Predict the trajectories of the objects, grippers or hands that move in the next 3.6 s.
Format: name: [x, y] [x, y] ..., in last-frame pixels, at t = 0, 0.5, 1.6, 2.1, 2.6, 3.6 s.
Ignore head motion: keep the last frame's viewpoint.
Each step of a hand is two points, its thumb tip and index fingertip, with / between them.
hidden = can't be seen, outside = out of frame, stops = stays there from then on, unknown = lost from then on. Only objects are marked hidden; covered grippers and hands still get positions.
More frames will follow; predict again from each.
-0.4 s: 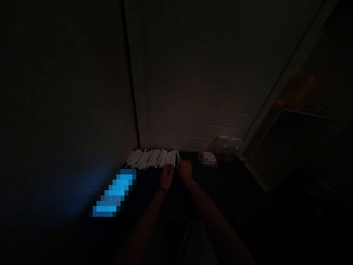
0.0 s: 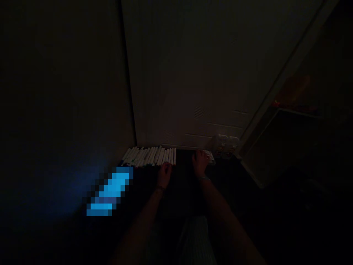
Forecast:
clear hinged plastic case with white cards: [207, 157] [205, 157] [192, 171] [192, 175] [185, 184] [184, 185]
left hand: [171, 167]/[172, 165] [173, 167]/[173, 167] [172, 167]/[172, 161] [173, 167]/[173, 161] [171, 170]/[171, 167] [176, 189]/[175, 176]
right hand: [194, 155]/[196, 151] [201, 161]/[210, 156] [213, 175]/[207, 169] [216, 180]/[219, 172] [208, 184]/[207, 178] [197, 189]/[199, 176]

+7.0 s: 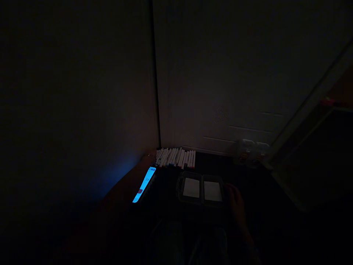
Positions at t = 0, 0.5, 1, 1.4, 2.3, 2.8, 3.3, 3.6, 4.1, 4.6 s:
white marker pen: hidden hidden [183, 146] [198, 182] [201, 188] [200, 184] [198, 189] [197, 192] [210, 189] [217, 177]
right hand: [231, 190]/[228, 185] [231, 190]/[227, 186] [231, 191]/[227, 186] [216, 197]/[214, 187] [213, 189]/[209, 187] [213, 187]/[209, 185] [211, 191]/[209, 189] [211, 193]/[209, 192] [210, 190]/[209, 181] [216, 186]/[211, 181]

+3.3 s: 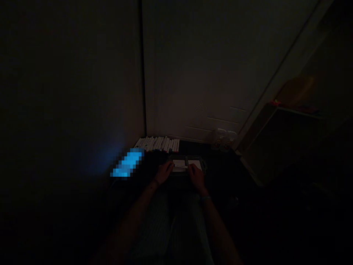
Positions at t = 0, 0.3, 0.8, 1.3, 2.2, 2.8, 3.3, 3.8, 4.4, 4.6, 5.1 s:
white marker pen: [181, 167] [180, 169] [189, 164] [195, 156] [180, 173] [178, 168] stops
left hand: [174, 165]/[175, 164] [173, 167]/[175, 165] [174, 169]/[177, 166] [175, 168]/[177, 167] [176, 173]/[177, 169] [169, 164]/[172, 163] stops
right hand: [191, 167]/[189, 167] [191, 168]/[189, 169] [190, 164]/[189, 159] [195, 162]/[191, 160] [188, 168]/[188, 172] stops

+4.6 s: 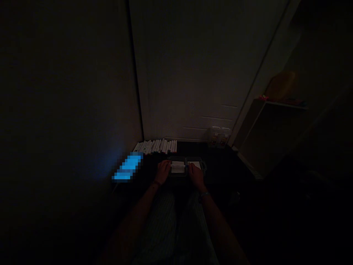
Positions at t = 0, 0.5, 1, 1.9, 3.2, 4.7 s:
right hand: [191, 165]/[190, 168] [190, 166]/[190, 168] [190, 165]/[190, 168] [191, 165]/[190, 168] [191, 165]/[188, 167] [193, 176]/[189, 169]

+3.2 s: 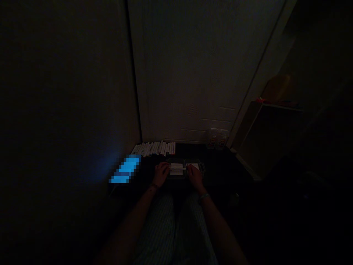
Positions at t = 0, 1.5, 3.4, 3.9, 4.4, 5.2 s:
right hand: [190, 167]/[187, 169] [192, 179]/[187, 172] unknown

